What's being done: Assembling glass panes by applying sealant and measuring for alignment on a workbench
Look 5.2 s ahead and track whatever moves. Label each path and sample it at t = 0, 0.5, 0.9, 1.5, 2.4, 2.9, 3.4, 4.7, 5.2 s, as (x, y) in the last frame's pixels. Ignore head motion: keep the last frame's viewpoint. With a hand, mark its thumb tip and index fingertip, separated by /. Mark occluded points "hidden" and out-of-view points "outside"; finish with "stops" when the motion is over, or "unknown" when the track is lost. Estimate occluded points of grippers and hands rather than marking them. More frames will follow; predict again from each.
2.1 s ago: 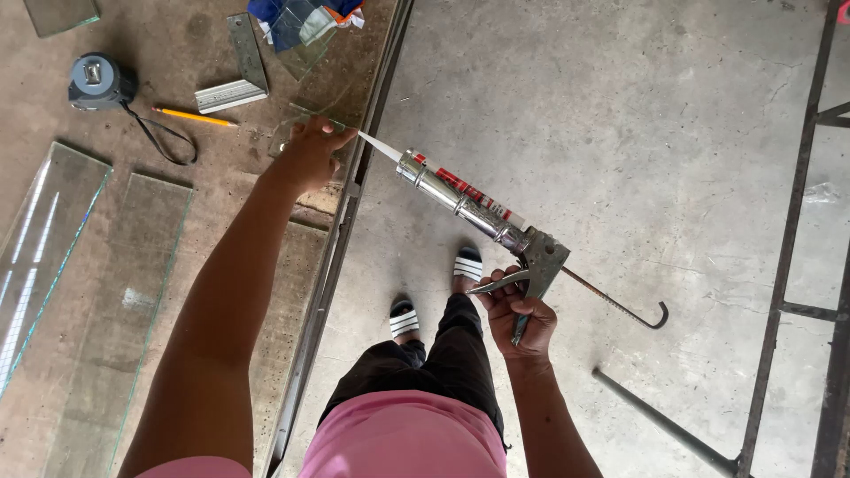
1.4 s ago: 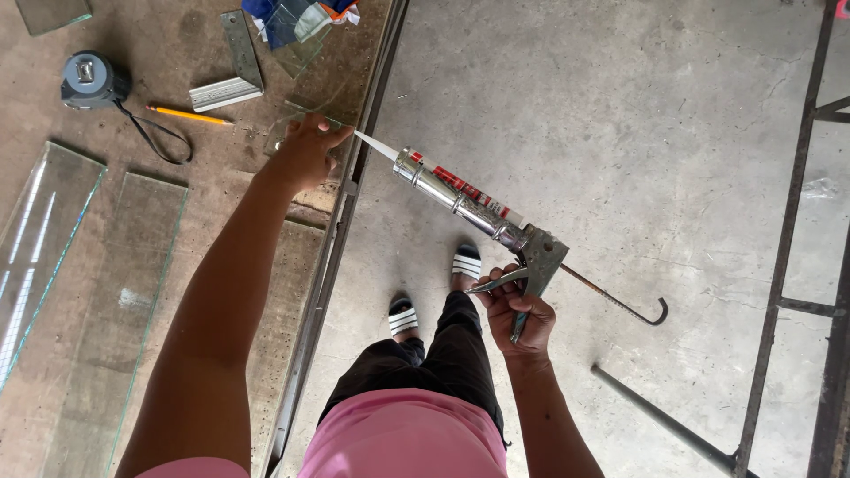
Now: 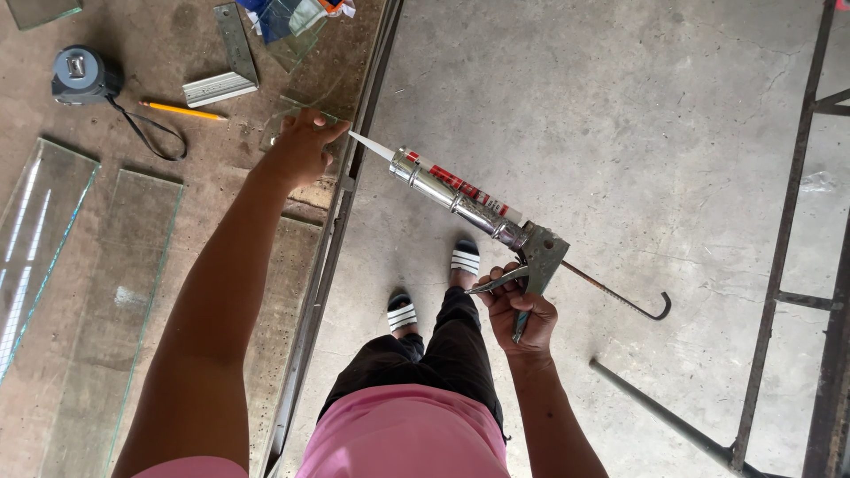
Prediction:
metal caulking gun with sealant tube: (501, 228) (501, 231) (502, 232) (501, 236) (501, 244) (500, 240) (500, 242) (497, 250) (496, 253)
right hand: (515, 306)/(510, 265) (516, 308)/(511, 266) (517, 311)/(511, 270) (515, 315)/(509, 275) (518, 324)/(511, 282) (516, 321)/(509, 279) (519, 324)/(510, 281) (521, 328)/(509, 291) (519, 331)/(508, 293)

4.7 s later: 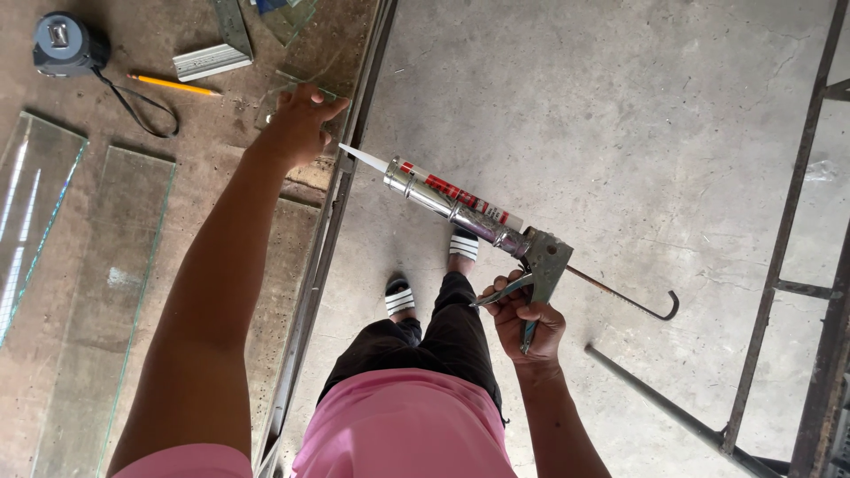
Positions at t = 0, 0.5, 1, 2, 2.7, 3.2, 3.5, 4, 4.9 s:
metal caulking gun with sealant tube: (502, 235) (501, 237) (499, 242) (522, 247) outside outside outside stops
small rectangular glass pane: (307, 116) (307, 116) (306, 116) (304, 111) (316, 110) (262, 80) (247, 155) (216, 321) outside
left hand: (325, 136)/(346, 100) (325, 135)/(345, 99) (324, 136)/(345, 99) (327, 129)/(339, 89) (319, 165)/(332, 84) (313, 120)/(211, 46) (305, 186)/(188, 125) (286, 350)/(122, 321) outside
right hand: (522, 314)/(511, 277) (521, 317)/(510, 279) (520, 320)/(509, 283) (562, 330)/(543, 287) outside (411, 0)/(432, 34) outside/(427, 21) (299, 361)/(164, 287) (260, 458)/(122, 404)

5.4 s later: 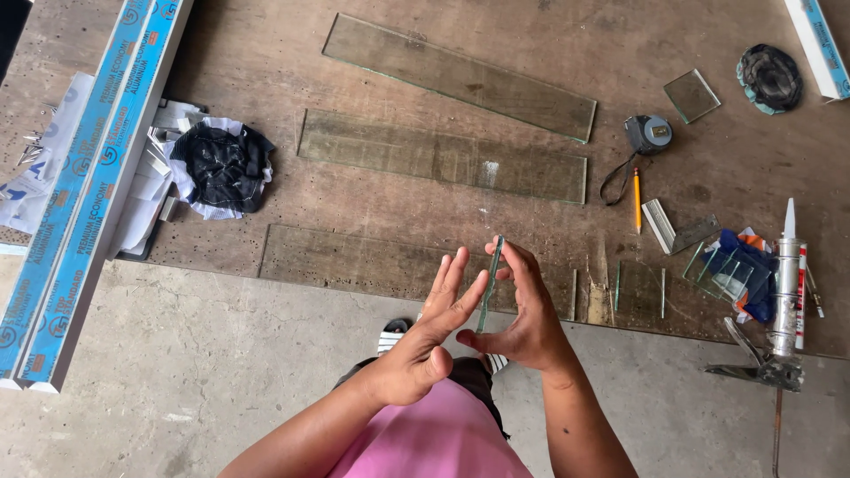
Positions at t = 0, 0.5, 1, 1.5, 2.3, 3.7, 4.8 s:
small rectangular glass pane: (490, 285) (479, 276) (466, 304) (467, 310) (466, 308) (490, 274) (564, 306)
left hand: (441, 356)/(487, 278) (416, 379)/(468, 301) (446, 292)/(478, 234) (466, 307)/(470, 267) (475, 367)/(455, 329) (237, 218)/(222, 206) (239, 298)/(229, 279)
right hand: (459, 339)/(499, 242) (454, 324)/(491, 236) (454, 362)/(461, 256) (456, 368)/(462, 263) (455, 355)/(462, 263) (480, 333)/(478, 233) (561, 305)/(509, 305)

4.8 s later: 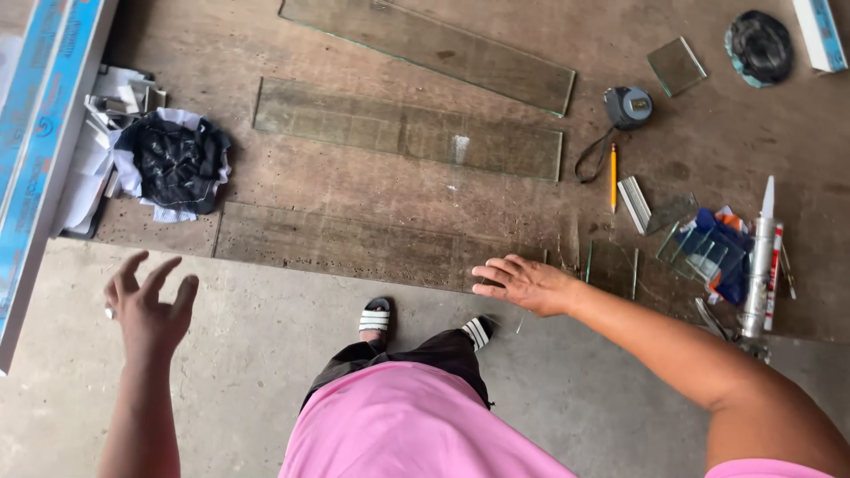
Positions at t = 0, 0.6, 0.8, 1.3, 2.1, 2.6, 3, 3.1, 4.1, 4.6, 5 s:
small rectangular glass pane: (531, 289) (552, 274) (555, 267) (610, 287) (611, 278) (611, 289) stops
long glass strip: (408, 130) (408, 130) (408, 130) (408, 130) (408, 130) (408, 130) (408, 130) (417, 129) (385, 259) stops
left hand: (191, 281)/(179, 262) (234, 325)/(223, 307) (243, 307)/(232, 288) (347, 289)/(338, 266) (352, 353)/(337, 334) (357, 302)/(336, 273) (347, 169)/(369, 89) (342, 166)/(371, 89) (304, 293)/(336, 228) stops
right hand: (529, 288)/(476, 288) (544, 295)/(486, 270) (573, 256)/(521, 243) (636, 283)/(581, 295) (641, 274)/(582, 290) (621, 285)/(583, 242) (511, 192)/(498, 116) (512, 192)/(498, 118) (501, 317)/(488, 262) (496, 318)/(485, 266) (493, 314)/(484, 263)

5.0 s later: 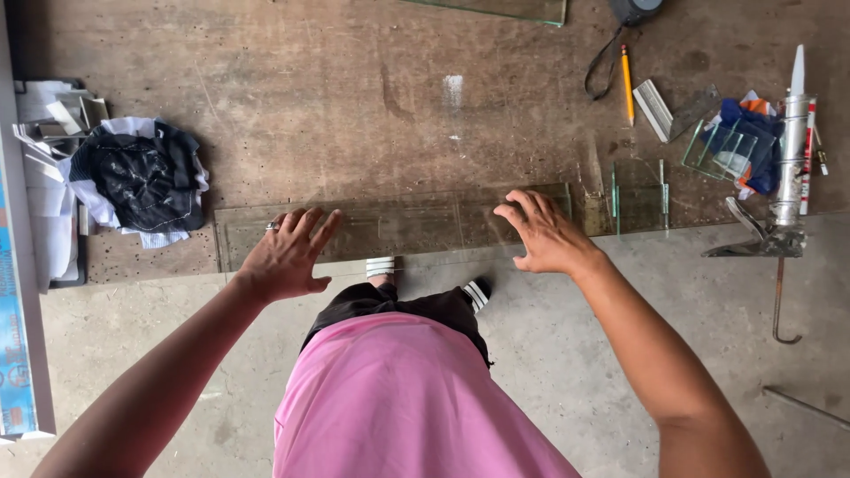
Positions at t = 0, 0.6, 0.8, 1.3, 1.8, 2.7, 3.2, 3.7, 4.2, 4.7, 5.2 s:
metal caulking gun with sealant tube: (792, 193) (792, 193) (809, 205) outside outside (589, 458) (583, 460) (578, 459) (579, 461) (577, 464) (573, 459)
long glass strip: (398, 236) (387, 241) (405, 242) (405, 242) (405, 242) (421, 227) (427, 223) (425, 221) (424, 219) (424, 220) (417, 214)
left hand: (325, 283)/(340, 212) (328, 285)/(338, 214) (358, 292)/(355, 214) (461, 238)/(491, 231) (492, 270)/(505, 262) (537, 260)/(566, 250) (537, 257)/(566, 252) (539, 250)/(565, 250) (540, 250)/(563, 249) (534, 249)/(560, 249) (537, 240)/(554, 242)
right hand: (521, 262)/(502, 212) (742, 242)/(712, 263) (723, 238)/(721, 249) (760, 347)/(777, 337) outside (469, 466)/(501, 444) (465, 461)/(499, 442) (462, 460)/(496, 443) (463, 461)/(497, 446) (462, 464)/(499, 449) (457, 455)/(494, 443)

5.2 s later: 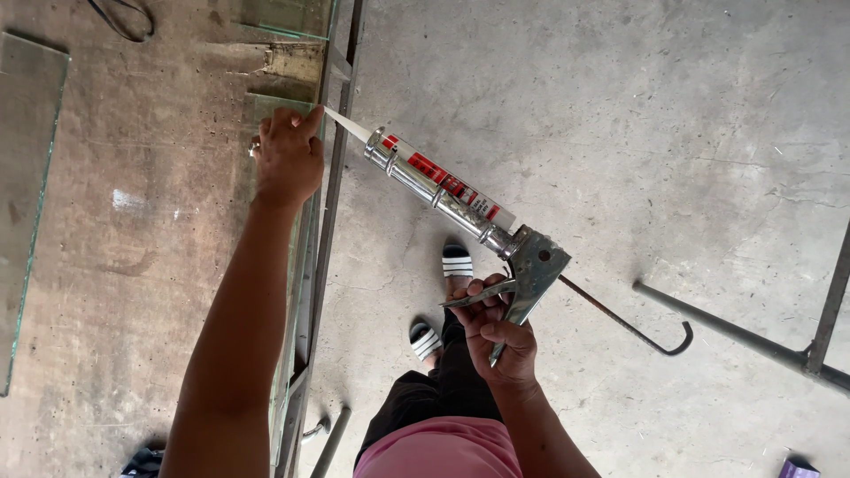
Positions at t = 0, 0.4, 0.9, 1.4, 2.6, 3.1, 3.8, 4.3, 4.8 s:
metal caulking gun with sealant tube: (486, 231) (487, 229) (489, 232) (492, 231) (490, 268) (485, 295) (479, 337) (471, 368) (466, 405)
long glass strip: (256, 266) (255, 265) (255, 267) (256, 269) (265, 269) (266, 266) (269, 276) (270, 276) (266, 281)
left hand: (308, 140)/(321, 116) (308, 138)/(322, 115) (307, 146)/(321, 121) (308, 155)/(322, 133) (303, 196)/(318, 173) (302, 222)/(315, 199) (307, 257)/(316, 232) (304, 283)/(313, 258) (300, 313)/(307, 282)
right hand: (481, 334)/(493, 283) (482, 332)/(494, 282) (486, 336)/(498, 285) (495, 339)/(503, 283) (498, 375)/(503, 323) (493, 399)/(499, 348) (489, 437)/(492, 389) (484, 470)/(485, 419) outside/(481, 456)

